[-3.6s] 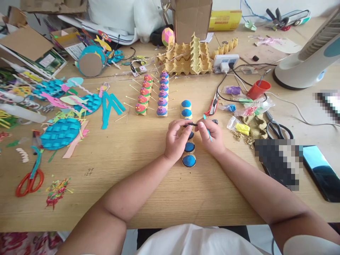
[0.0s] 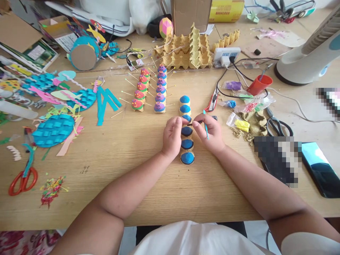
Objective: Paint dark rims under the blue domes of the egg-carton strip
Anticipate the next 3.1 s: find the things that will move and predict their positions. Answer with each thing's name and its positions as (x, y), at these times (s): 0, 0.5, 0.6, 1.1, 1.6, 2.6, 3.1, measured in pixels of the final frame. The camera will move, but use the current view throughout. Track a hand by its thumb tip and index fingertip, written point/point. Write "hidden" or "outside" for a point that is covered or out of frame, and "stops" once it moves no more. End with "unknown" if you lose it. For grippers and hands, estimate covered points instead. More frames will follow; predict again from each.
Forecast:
thin strip of black clay: (189, 124) (193, 122) (195, 121) (191, 120) (193, 123) (188, 121) (190, 122)
left hand: (179, 117)/(187, 124) (193, 123)/(192, 124) (191, 122)/(190, 124) (185, 119)/(188, 122) (189, 120)/(189, 124) (181, 117)/(187, 121) (186, 119)/(186, 125)
right hand: (192, 121)/(194, 126) (192, 122)/(197, 129) (190, 124)/(196, 129) (192, 120)/(191, 124) (195, 119)/(196, 130) (194, 120)/(192, 129) (187, 128)/(187, 117)

